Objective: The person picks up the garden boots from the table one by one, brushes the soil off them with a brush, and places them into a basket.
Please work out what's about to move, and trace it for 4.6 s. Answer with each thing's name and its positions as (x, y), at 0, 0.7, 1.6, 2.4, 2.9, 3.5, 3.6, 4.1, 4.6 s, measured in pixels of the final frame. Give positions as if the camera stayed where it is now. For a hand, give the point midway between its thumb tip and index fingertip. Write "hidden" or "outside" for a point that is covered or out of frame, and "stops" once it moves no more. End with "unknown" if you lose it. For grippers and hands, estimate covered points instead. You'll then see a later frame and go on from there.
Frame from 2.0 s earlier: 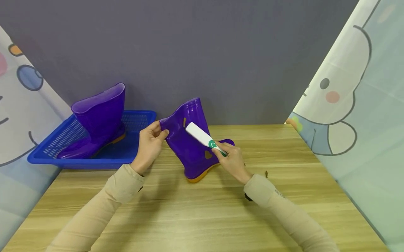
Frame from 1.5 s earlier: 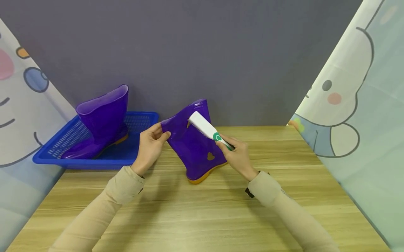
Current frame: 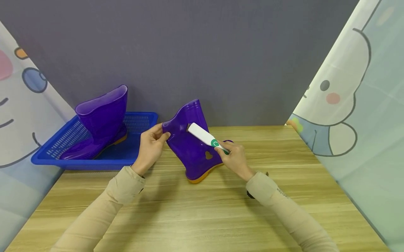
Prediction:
white and green brush: (208, 139) (212, 133) (218, 145) (208, 136) (212, 149) (222, 142) (220, 139) (215, 148) (227, 148)
right hand: (216, 146) (219, 142) (225, 152) (217, 145) (220, 156) (230, 150) (228, 148) (223, 155) (234, 158)

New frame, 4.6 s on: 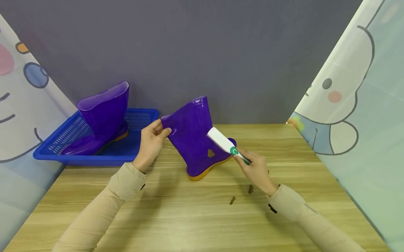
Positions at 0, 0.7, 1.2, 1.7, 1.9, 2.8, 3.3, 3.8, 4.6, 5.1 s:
white and green brush: (228, 146) (226, 158) (230, 160) (228, 155) (226, 158) (237, 158) (227, 155) (229, 159) (237, 160) (228, 156)
right hand: (235, 156) (235, 167) (240, 169) (237, 165) (235, 166) (244, 166) (235, 164) (237, 167) (245, 167) (236, 165)

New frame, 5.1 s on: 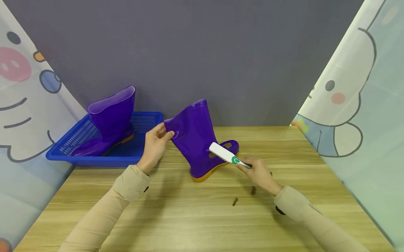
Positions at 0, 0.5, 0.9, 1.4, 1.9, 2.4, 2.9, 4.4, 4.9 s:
white and green brush: (229, 157) (232, 160) (236, 161) (232, 158) (232, 161) (234, 163) (241, 162) (242, 162) (235, 160)
right hand: (238, 166) (242, 169) (246, 170) (243, 167) (242, 170) (244, 171) (250, 171) (251, 169) (244, 168)

